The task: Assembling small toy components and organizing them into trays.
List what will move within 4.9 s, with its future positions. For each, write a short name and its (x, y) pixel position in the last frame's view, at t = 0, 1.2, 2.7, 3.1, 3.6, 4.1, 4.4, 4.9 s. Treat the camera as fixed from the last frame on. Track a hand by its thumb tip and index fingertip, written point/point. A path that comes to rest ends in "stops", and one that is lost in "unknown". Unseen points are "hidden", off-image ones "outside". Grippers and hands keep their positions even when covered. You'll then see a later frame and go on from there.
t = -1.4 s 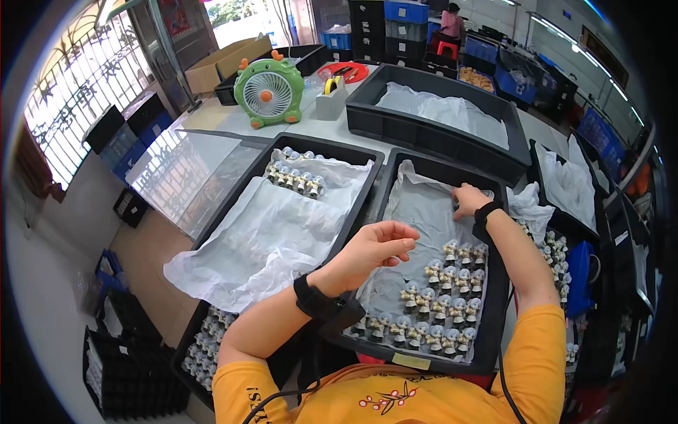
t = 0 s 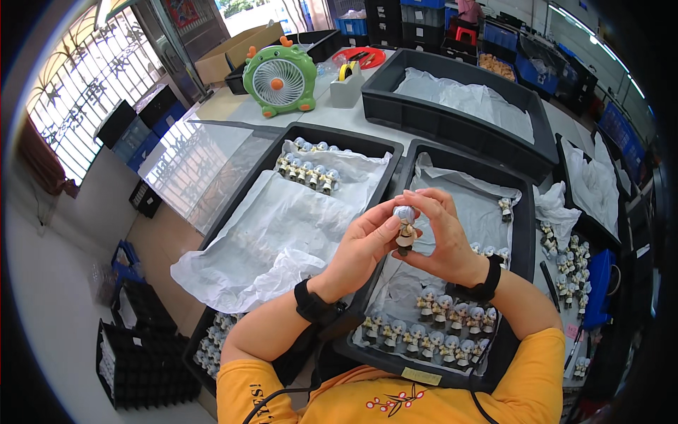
left hand: (396, 219)/(410, 201) (385, 211)/(399, 202) (391, 214)/(415, 213) (390, 210)/(418, 212) (383, 207)/(416, 209) unknown
right hand: (403, 249)/(407, 198) (403, 255)/(406, 198) (404, 257)/(413, 200) (402, 259)/(412, 188) (402, 258)/(409, 200) (402, 258)/(409, 199) (405, 256)/(406, 234) (403, 260)/(413, 252)

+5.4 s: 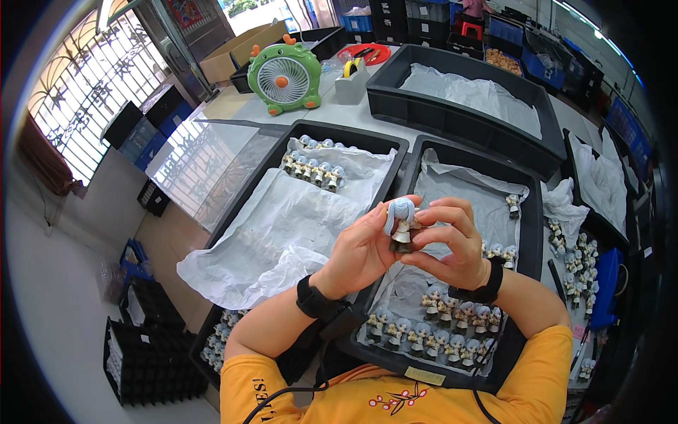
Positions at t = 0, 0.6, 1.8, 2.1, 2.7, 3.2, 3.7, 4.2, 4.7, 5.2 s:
small blue-haired figurine: (400, 223) (403, 219) (411, 214) (406, 204) (367, 165) (355, 163) (355, 181) (347, 181) stops
small blue-haired figurine: (513, 205) (513, 205) (513, 205) (513, 205) (513, 205) (513, 205) (513, 205) (508, 203) (500, 197) (423, 222)
left hand: (377, 201)/(414, 198) (411, 230)/(406, 194) (393, 210)/(396, 190) (402, 207)/(399, 186) (364, 169)/(360, 156) (357, 166)/(346, 158) (353, 183)/(346, 175) (372, 208)/(363, 197) (395, 220)/(386, 192) (450, 212)/(444, 202)
right hand: (408, 258)/(422, 243) (406, 253)/(416, 197) (414, 244)/(423, 188) (415, 240)/(420, 190) (428, 213)/(431, 175) (430, 209)/(430, 176) (442, 196)/(442, 178) (509, 209)/(511, 201) (506, 217)/(503, 193) (432, 242)/(426, 202)

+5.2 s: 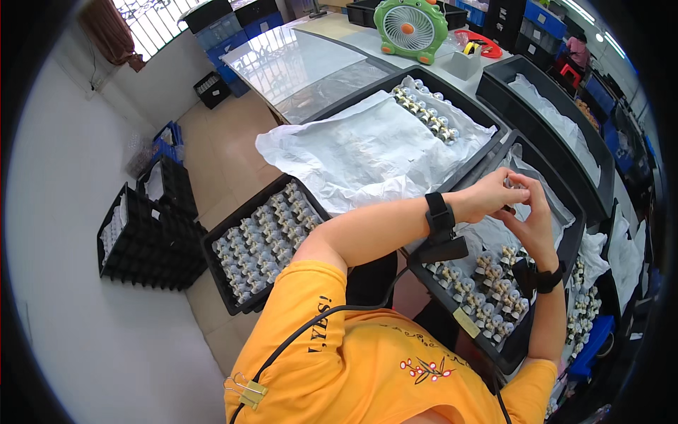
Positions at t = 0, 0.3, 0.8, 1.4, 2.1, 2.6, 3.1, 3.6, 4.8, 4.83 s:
small blue-haired figurine: (511, 189) (494, 178) (505, 174) (493, 178) (495, 188) (497, 195) (499, 204) (508, 193) hidden hidden
left hand: (529, 193)/(522, 186) (509, 180)/(503, 169) (516, 185)/(509, 169) (506, 186)/(500, 171) (508, 191)/(504, 181) (507, 196)/(504, 186) (510, 204)/(509, 195) (517, 204)/(519, 193) (537, 206)/(535, 186) (539, 207)/(537, 187)
right hand: (506, 211)/(516, 176) (510, 213)/(513, 172) (310, 393)/(272, 379) outside/(210, 402) (178, 423)/(178, 407) outside/(192, 413) (151, 383)/(161, 375) (141, 403)/(153, 399) (180, 260)/(191, 258) (193, 279)/(203, 275)

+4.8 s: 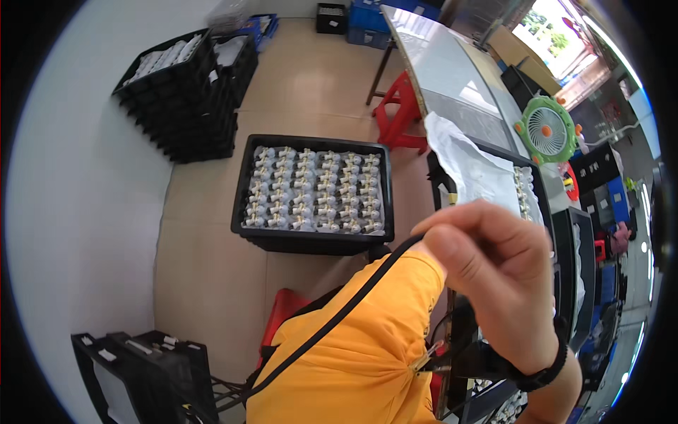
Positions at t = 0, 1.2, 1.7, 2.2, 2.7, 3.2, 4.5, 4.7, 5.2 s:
small blue-haired figurine: hidden (547, 315) (543, 309) (538, 300) (548, 294) (553, 248) (538, 314) (538, 315) (541, 309)
left hand: (545, 327)/(549, 314) (544, 329)/(547, 319) (539, 323)/(543, 311) (540, 313)/(542, 300) (550, 300)/(550, 288) (563, 259)/(561, 245) (559, 302)/(546, 317) (560, 302)/(546, 317) (562, 302)/(550, 309)
right hand: (440, 234)/(426, 231) (463, 330)/(461, 320) (432, 379)/(444, 340) (486, 374)/(507, 346) (558, 316)/(555, 308) (510, 300)/(497, 288) (547, 318)/(547, 311) stops

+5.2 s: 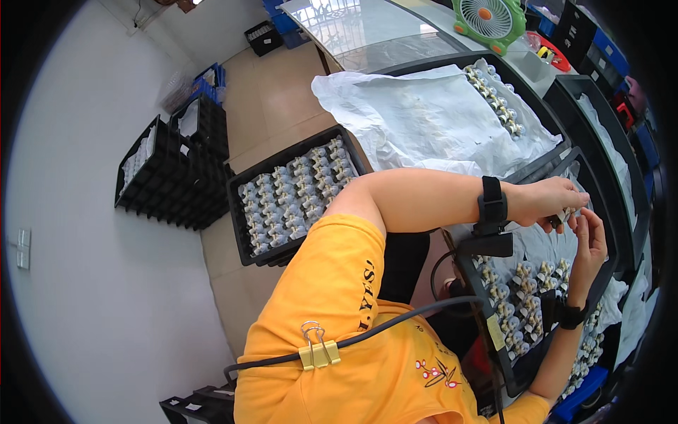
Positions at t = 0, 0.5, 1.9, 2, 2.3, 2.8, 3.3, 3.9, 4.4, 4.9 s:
small blue-haired figurine: (565, 213) (566, 192) (579, 218) (579, 218) (578, 218) (578, 217) (578, 218) (577, 223) (544, 122) (527, 142)
left hand: (586, 193)/(578, 209) (579, 193)/(567, 199) (569, 212)/(573, 198) (569, 212)/(573, 198) (569, 208)/(572, 200) (567, 201)/(570, 201) (568, 201)/(569, 197) (573, 198)/(576, 212) (542, 128)/(535, 118) (517, 148)/(516, 134)
right hand: (583, 219)/(582, 209) (568, 219)/(569, 207) (546, 239)/(582, 197) (546, 239)/(582, 197) (546, 239)/(579, 198) (546, 240)/(578, 195) (549, 232)/(584, 200) (538, 242)/(577, 200) (575, 226)/(602, 197) (574, 216)/(581, 203)

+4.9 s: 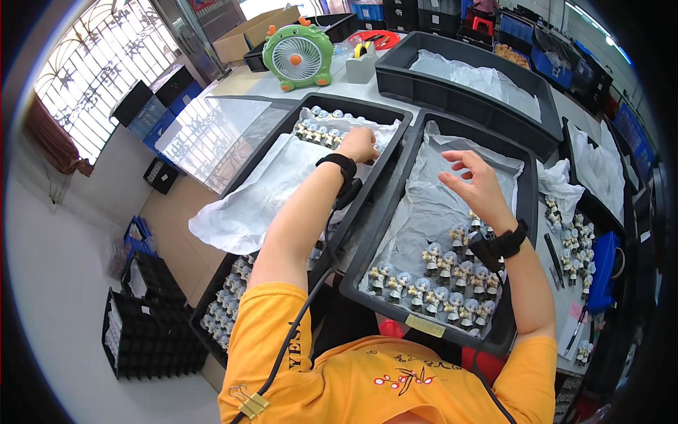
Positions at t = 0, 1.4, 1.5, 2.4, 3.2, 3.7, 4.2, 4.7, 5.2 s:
small blue-haired figurine: (432, 257) (430, 237) (436, 214) (435, 182) (436, 179) (436, 179) (436, 178) (435, 180) (431, 184)
left hand: (377, 156)/(370, 144) (423, 181)/(428, 176) (427, 186)/(434, 178) (430, 183)/(446, 167) (437, 195)/(435, 166) (436, 194)/(435, 166) (437, 195)/(433, 165) (416, 167)/(431, 166) (415, 166)/(424, 166)
right hand: (443, 177)/(447, 158) (430, 254)/(430, 230) (434, 234)/(434, 207) (430, 217)/(442, 158) unknown

